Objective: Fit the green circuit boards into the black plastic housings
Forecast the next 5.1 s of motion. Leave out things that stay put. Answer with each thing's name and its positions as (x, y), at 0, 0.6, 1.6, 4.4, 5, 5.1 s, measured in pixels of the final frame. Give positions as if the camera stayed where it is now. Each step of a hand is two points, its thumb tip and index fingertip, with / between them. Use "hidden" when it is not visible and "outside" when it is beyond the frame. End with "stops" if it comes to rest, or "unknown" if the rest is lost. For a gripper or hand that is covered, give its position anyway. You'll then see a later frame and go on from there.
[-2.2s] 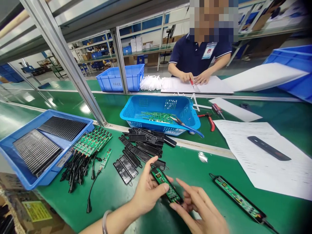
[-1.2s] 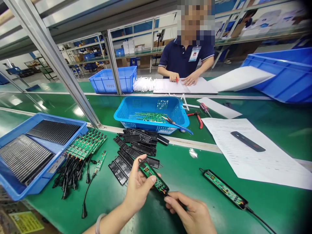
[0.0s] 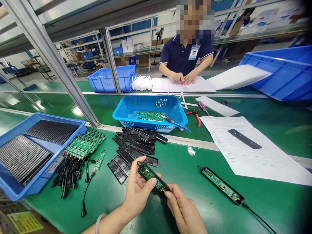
green circuit board in black housing: (154, 179) (161, 204) (157, 188) (212, 188) stops
green circuit board in black housing: hidden hidden hidden (159, 177) (156, 182) (156, 184)
left hand: (155, 177)/(143, 157) (162, 204)/(167, 176) (156, 171)/(152, 168) (154, 174)/(150, 158) (160, 178)/(143, 155) (161, 179)/(144, 157)
right hand: (165, 191)/(161, 193) (170, 193)/(161, 186) (192, 149)/(193, 156) unknown

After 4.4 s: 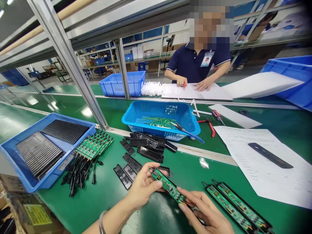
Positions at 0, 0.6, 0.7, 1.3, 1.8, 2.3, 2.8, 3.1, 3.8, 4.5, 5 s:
green circuit board in black housing: (168, 186) (164, 192) (164, 193) (162, 183) (161, 184) (161, 196) (168, 216) (167, 219) (161, 205) (163, 193) (174, 205)
left hand: (164, 183)/(159, 166) (169, 188)/(151, 161) (170, 189)/(152, 163) (163, 180)/(154, 165) (163, 181)/(155, 167) (167, 193)/(165, 174) (168, 215)/(178, 193) (169, 215)/(178, 196) (165, 204)/(172, 187) (169, 190)/(161, 171) (181, 203)/(173, 185)

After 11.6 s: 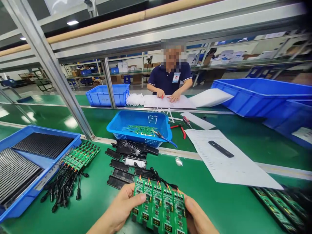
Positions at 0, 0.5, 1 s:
green circuit board panel with cables: (159, 206) (158, 214) (159, 219)
left hand: (149, 195)/(152, 190) (154, 200)/(158, 194) (155, 205)/(159, 201)
right hand: (184, 196)/(168, 193) (168, 204)/(165, 212) (175, 194)/(173, 216)

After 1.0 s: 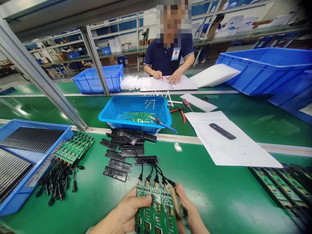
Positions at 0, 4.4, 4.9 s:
green circuit board panel with cables: (157, 210) hidden (92, 167)
left hand: (153, 197)/(157, 191) (72, 180)/(71, 170) (46, 160)/(52, 154)
right hand: (174, 184)/(171, 205) (91, 190)/(82, 180) unknown

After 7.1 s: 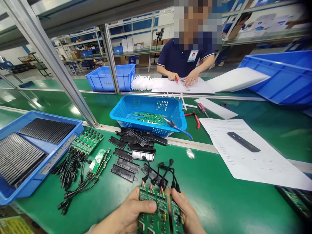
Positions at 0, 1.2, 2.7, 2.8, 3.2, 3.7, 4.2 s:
green circuit board panel with cables: (159, 211) (163, 213) (126, 210) (116, 193) (93, 166) (98, 162) (98, 162)
black plastic housing: (155, 175) (155, 175) hidden hidden hidden hidden (150, 186)
left hand: (157, 205)/(161, 197) (163, 211)/(148, 213) (117, 212)/(126, 199) (96, 205)/(103, 192) (85, 189)/(81, 173) (81, 172)/(82, 169) (132, 193)/(135, 178)
right hand: (170, 187)/(168, 210) (161, 191)/(161, 194) unknown

